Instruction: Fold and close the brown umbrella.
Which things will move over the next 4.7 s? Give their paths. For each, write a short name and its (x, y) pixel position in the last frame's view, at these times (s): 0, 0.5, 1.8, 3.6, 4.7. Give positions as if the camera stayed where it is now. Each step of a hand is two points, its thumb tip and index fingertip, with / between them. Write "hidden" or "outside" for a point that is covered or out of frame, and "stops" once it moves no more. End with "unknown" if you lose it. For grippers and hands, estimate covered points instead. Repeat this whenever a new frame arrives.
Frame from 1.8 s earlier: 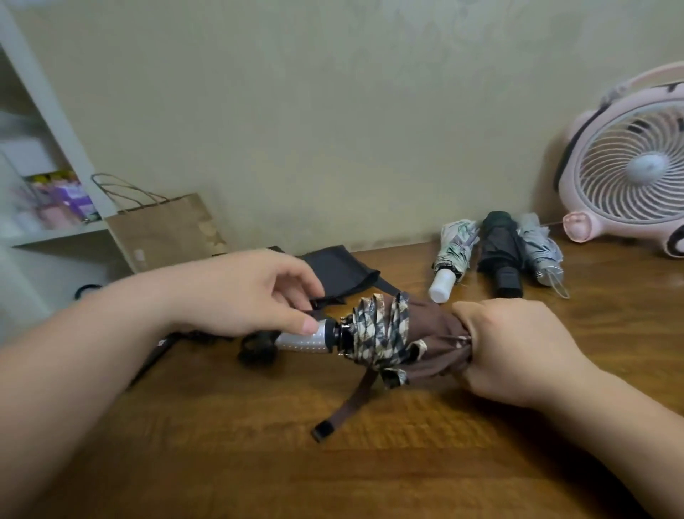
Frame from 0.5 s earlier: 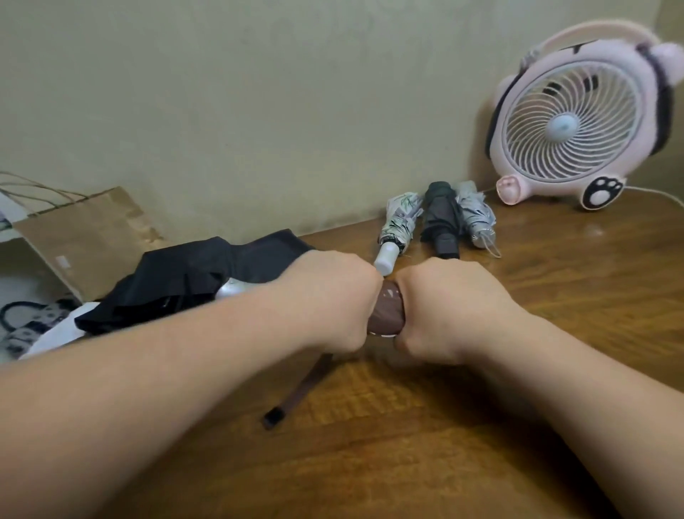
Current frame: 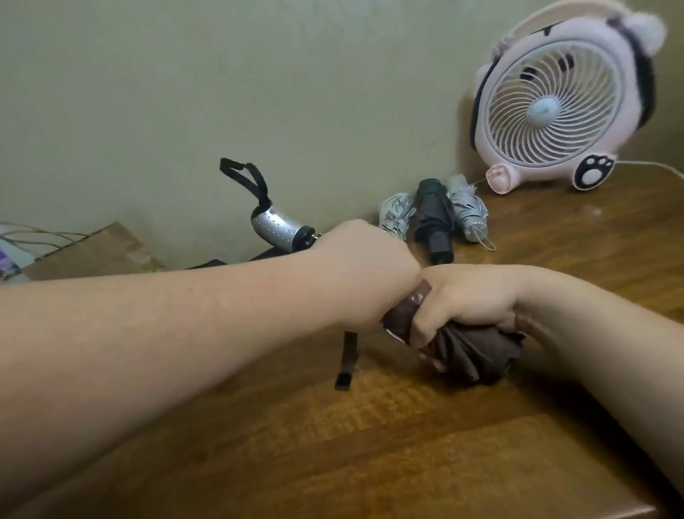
brown umbrella with plaid trim: (404, 310) (390, 309) (402, 350) (365, 339) (301, 296)
right hand: (424, 350)/(418, 346) (408, 323)/(405, 302) (414, 370)/(410, 354) (373, 340)/(370, 321) (334, 313)/(344, 297)

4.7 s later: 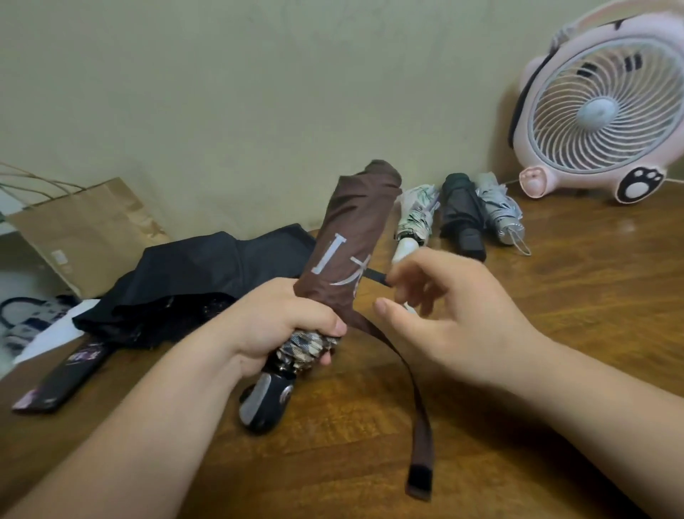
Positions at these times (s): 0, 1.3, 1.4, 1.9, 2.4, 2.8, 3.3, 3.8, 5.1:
brown umbrella with plaid trim: (331, 280) (367, 304) (382, 323) (414, 342) (423, 370) (433, 376) (435, 380) stops
left hand: (342, 342)/(337, 332) (392, 329)/(349, 327) (392, 333)/(363, 328) (424, 353)/(392, 330) (413, 363)/(385, 371) (433, 403)/(411, 355) (421, 389)/(413, 391) (413, 385)/(389, 398) (426, 401)/(427, 363)
right hand: (373, 304)/(384, 287) (367, 328)/(371, 359) (368, 329)/(363, 350) (385, 301)/(360, 270) (390, 309)/(366, 281) (405, 339)/(407, 335) (421, 351)/(421, 354) (408, 348)/(411, 352) (421, 334)/(427, 339)

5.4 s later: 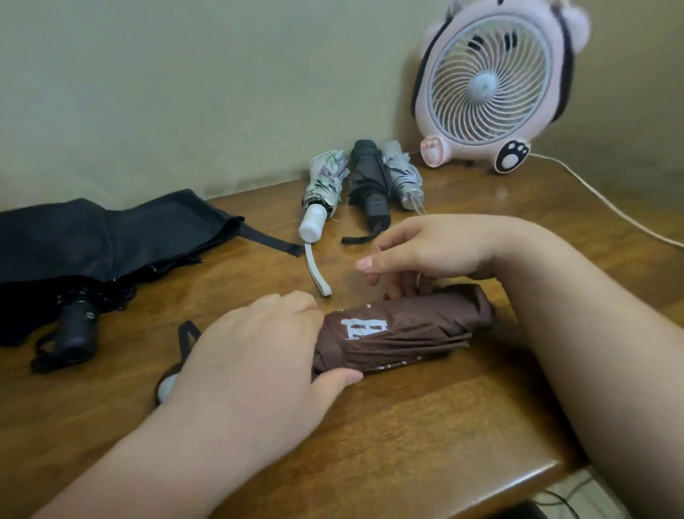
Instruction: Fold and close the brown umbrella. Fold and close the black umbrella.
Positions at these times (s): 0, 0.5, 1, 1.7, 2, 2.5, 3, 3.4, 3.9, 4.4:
brown umbrella with plaid trim: (347, 340) (261, 224) (268, 273) (262, 339) (164, 286) (147, 295) (91, 277) (118, 285) (101, 247) (259, 171)
left hand: (386, 358)/(348, 312) (299, 242)/(303, 270) (268, 296)/(296, 338) (269, 232)/(321, 296) (122, 190)/(184, 219) (9, 179)/(98, 215) outside/(13, 222) outside/(15, 237) (123, 200)/(156, 217) (109, 255)/(101, 280)
right hand: (353, 264)/(373, 284) (429, 104)/(358, 170) (283, 117)/(288, 168) (259, 191)/(257, 210) (156, 286)/(195, 264) (186, 360)/(203, 343) (268, 298)/(249, 247) (226, 320)/(240, 289) (143, 357)/(175, 345) (240, 182)/(267, 213)

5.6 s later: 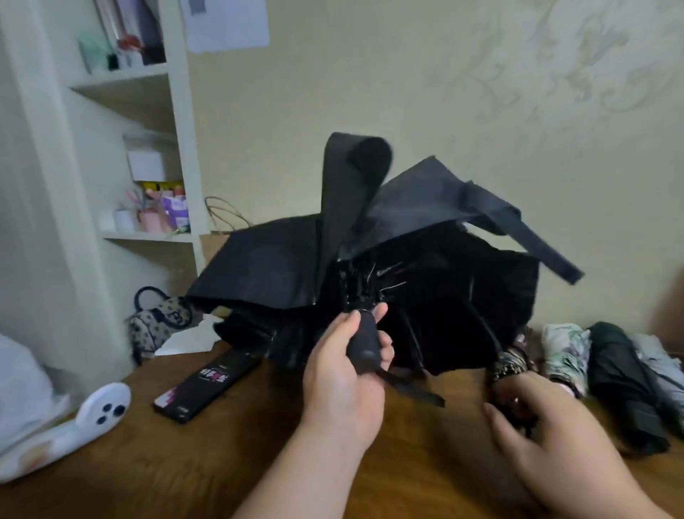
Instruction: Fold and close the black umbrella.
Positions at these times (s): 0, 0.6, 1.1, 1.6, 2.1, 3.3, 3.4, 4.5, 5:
black umbrella: (369, 268) (441, 375) (435, 380) (452, 378) (492, 336) (463, 437) (452, 430) (481, 468) (487, 381)
left hand: (360, 314)/(367, 307) (488, 421)/(487, 443) (346, 334)/(343, 327) (391, 370)/(379, 377) (434, 353)/(449, 349) (413, 318)/(418, 299) (442, 362)/(427, 310) outside/(473, 428) (429, 393)/(460, 361)
right hand: (483, 420)/(493, 411) (466, 404)/(442, 431) (486, 420)/(483, 440) (490, 409)/(490, 435) (539, 382)/(548, 377) outside/(486, 450) (464, 516)/(493, 442) (513, 505)/(525, 467) (535, 425)/(532, 399)

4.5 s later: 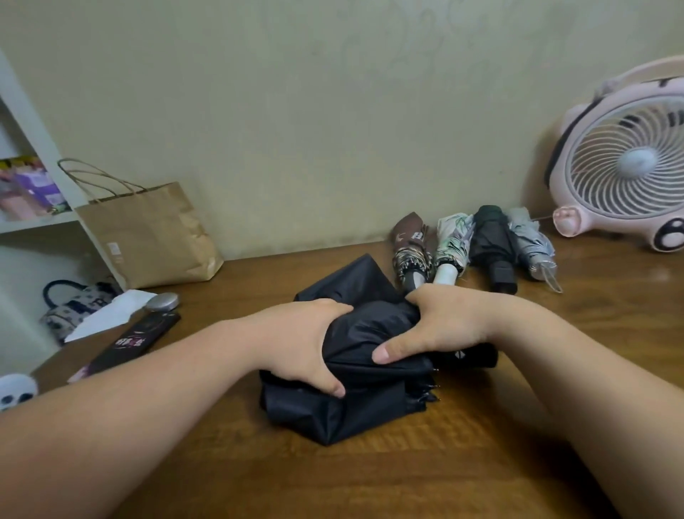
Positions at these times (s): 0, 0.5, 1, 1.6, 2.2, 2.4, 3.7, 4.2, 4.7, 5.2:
black umbrella: (358, 342) (353, 272) (353, 297) (339, 332) (351, 333) (352, 337) (348, 328) (346, 341) (358, 336) (351, 335)
left hand: (348, 397)/(363, 316) (314, 297)/(337, 262) (330, 328)/(343, 279) (327, 489)/(327, 473) outside/(313, 507) (320, 385)/(312, 305) (308, 365)/(305, 314) (198, 495)/(206, 429) (324, 350)/(309, 290) (312, 296)/(309, 293)
right hand: (373, 359)/(397, 332) (401, 297)/(397, 278) (397, 313)/(387, 296) (413, 339)/(417, 326) (424, 341)/(423, 329) (425, 340)/(422, 326) (413, 315)/(407, 271) (434, 338)/(426, 311) (435, 321)/(439, 313) (367, 328)/(377, 260)

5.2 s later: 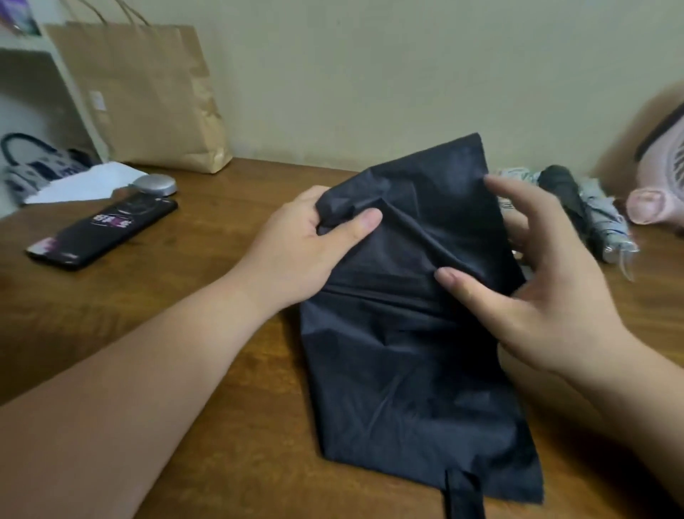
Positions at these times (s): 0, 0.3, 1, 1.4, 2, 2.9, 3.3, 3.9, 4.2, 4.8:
black umbrella: (417, 273) (409, 281) (406, 281) (408, 278) (404, 267) (407, 278) (408, 275) (409, 282) (418, 283) (401, 283)
left hand: (376, 212)/(363, 209) (368, 332)/(383, 219) (381, 294)/(366, 228) (383, 291)/(371, 235) (329, 371)/(312, 339) (368, 387)/(350, 314) (361, 419)/(347, 370) (439, 384)/(421, 240) (431, 413)/(430, 241) (418, 405)/(413, 248)
right hand: (448, 268)/(484, 182) (471, 234)/(473, 191) (431, 284)/(459, 265) (418, 297)/(411, 247) (393, 312)/(388, 248) (398, 320)/(387, 237) (397, 320)/(387, 237) (393, 318)/(392, 240) (403, 317)/(397, 246) (545, 462)/(523, 358)

